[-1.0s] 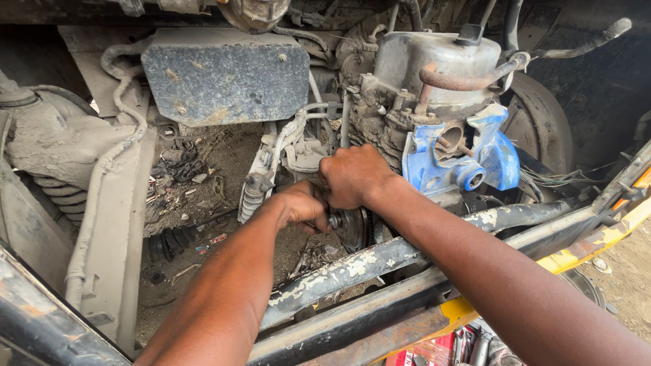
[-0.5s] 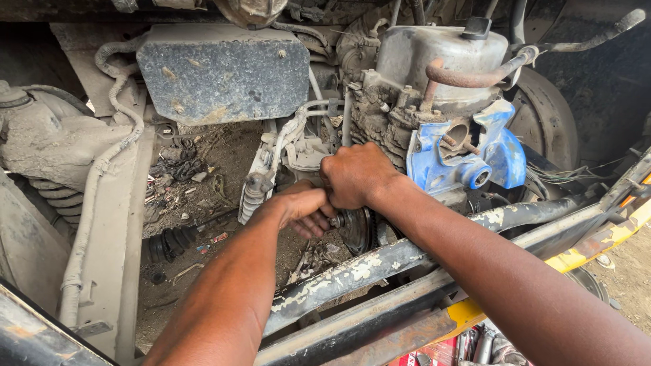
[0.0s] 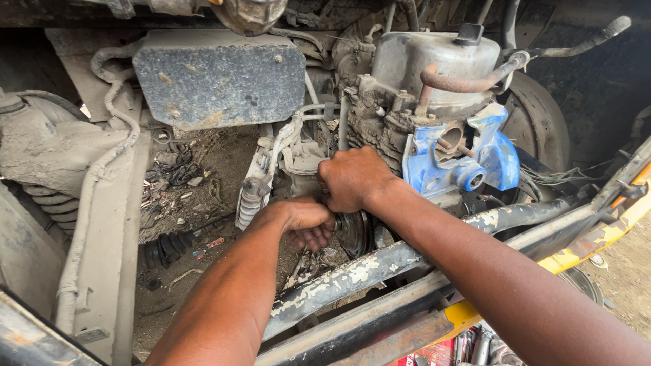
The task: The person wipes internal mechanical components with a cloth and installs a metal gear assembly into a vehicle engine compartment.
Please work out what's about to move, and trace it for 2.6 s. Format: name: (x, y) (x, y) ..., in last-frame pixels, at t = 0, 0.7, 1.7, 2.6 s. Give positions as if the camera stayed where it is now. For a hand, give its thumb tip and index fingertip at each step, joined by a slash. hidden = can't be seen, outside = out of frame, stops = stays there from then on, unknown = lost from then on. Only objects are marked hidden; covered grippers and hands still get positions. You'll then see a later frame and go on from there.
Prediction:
left hand: (330, 233)/(329, 235) (329, 229)/(326, 229) (332, 230)/(330, 236) (329, 234)/(326, 216)

